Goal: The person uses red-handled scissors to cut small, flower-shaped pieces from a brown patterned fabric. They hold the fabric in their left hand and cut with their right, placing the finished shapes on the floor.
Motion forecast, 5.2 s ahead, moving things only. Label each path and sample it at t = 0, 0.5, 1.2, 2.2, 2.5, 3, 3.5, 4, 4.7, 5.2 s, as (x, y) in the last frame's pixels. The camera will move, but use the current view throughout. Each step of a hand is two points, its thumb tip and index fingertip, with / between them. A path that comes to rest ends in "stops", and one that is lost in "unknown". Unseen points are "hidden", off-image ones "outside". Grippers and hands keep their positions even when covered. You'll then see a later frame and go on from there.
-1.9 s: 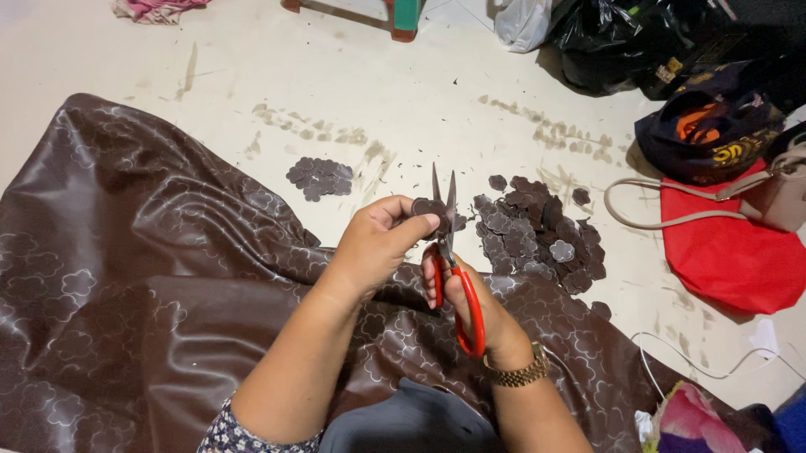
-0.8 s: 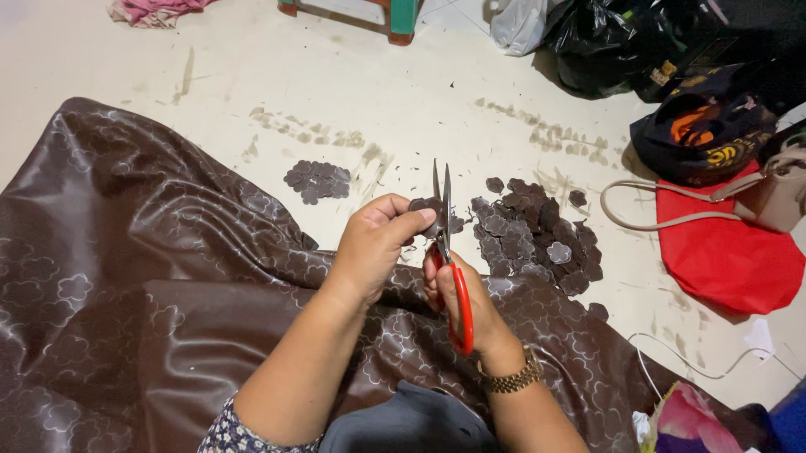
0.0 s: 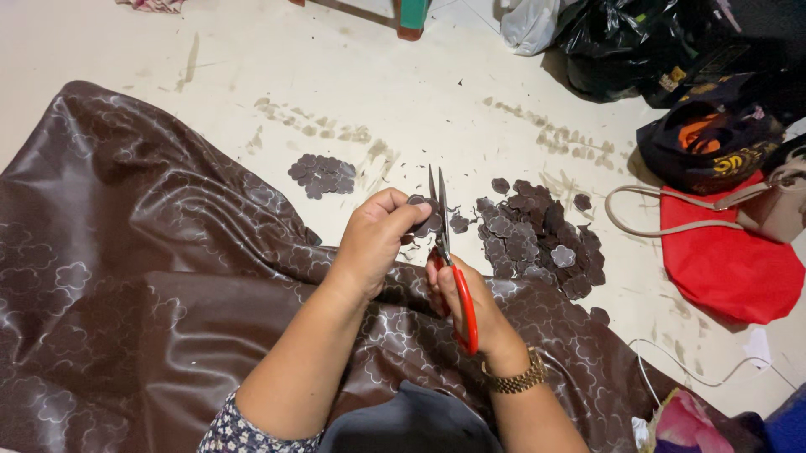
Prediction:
small brown flower-shaped fabric piece: (424, 213) (417, 210) (405, 204) (408, 208) (406, 207) (408, 200) (410, 201) stops

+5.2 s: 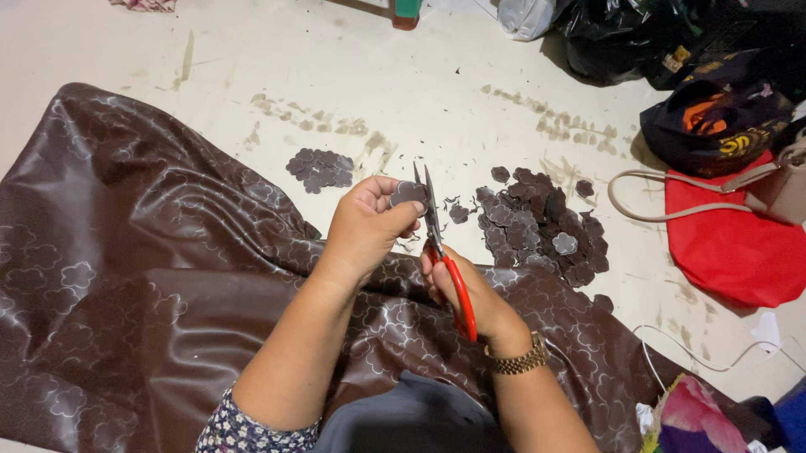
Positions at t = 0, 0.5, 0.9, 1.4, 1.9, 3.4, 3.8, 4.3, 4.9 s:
left hand: (418, 205)/(411, 192) (414, 206)/(408, 193) (417, 205)/(409, 190) (418, 206)/(403, 189) (413, 204)/(397, 188) (415, 209)/(396, 189) (419, 210)/(410, 200) (417, 205)/(411, 201) (423, 207)/(424, 206)

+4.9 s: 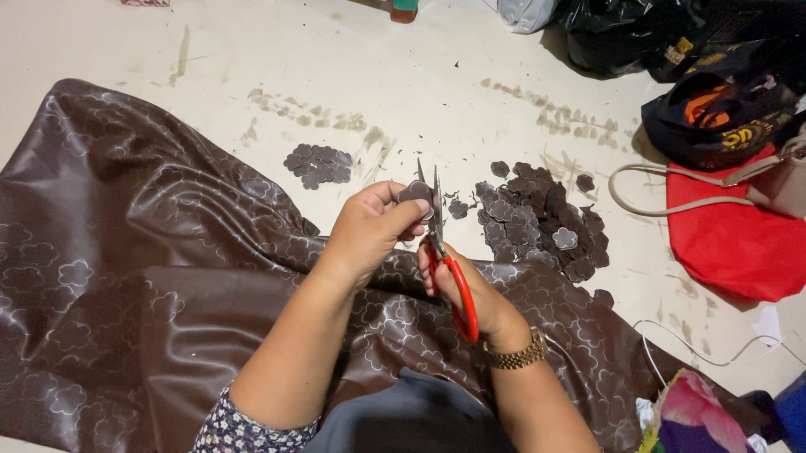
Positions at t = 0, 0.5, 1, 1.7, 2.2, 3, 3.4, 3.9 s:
right hand: (438, 267)/(419, 269) (434, 273)/(422, 268) (436, 264)/(425, 270) (445, 256)/(425, 264) (441, 250)/(426, 263) (440, 249)/(429, 268) (434, 250)/(427, 270) (429, 252)/(424, 269)

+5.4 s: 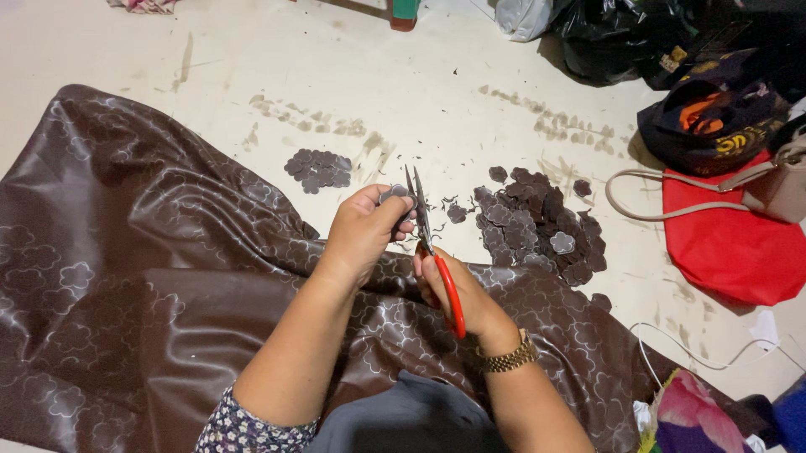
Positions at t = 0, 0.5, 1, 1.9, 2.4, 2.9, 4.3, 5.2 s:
left hand: (407, 199)/(412, 199) (407, 197)/(412, 199) (404, 197)/(407, 197) (406, 199)/(407, 195) (400, 197)/(399, 186) (406, 203)/(392, 184) stops

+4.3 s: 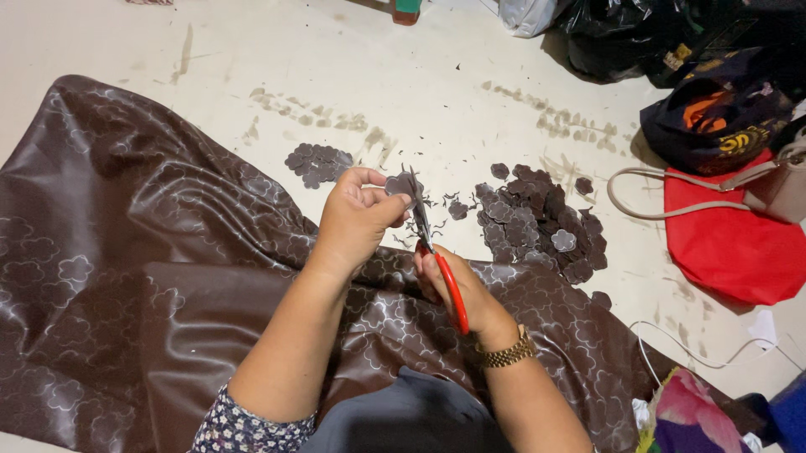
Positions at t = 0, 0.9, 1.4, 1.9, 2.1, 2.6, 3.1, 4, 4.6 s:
small brown flower-shaped fabric piece: (402, 189) (399, 190) (405, 193) (404, 192) (407, 194) (412, 195) (413, 199) (410, 195) (418, 208)
left hand: (404, 198)/(386, 182) (401, 196)/(390, 178) (408, 203)/(393, 180) (406, 201)/(395, 182) (411, 202)/(406, 195) (414, 199)/(409, 200) (421, 202)/(419, 203) (415, 200)/(413, 197) (420, 206)/(421, 207)

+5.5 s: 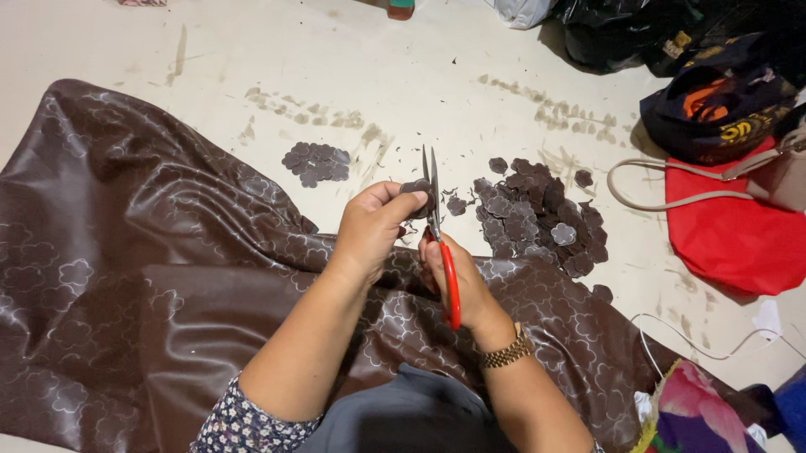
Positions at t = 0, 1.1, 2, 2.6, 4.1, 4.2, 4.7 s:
small brown flower-shaped fabric piece: (417, 198) (401, 198) (400, 199) (394, 190) stops
left hand: (419, 195)/(419, 199) (405, 192)/(411, 196) (410, 192)/(411, 203) (404, 193)/(405, 190) (406, 197)/(394, 184) stops

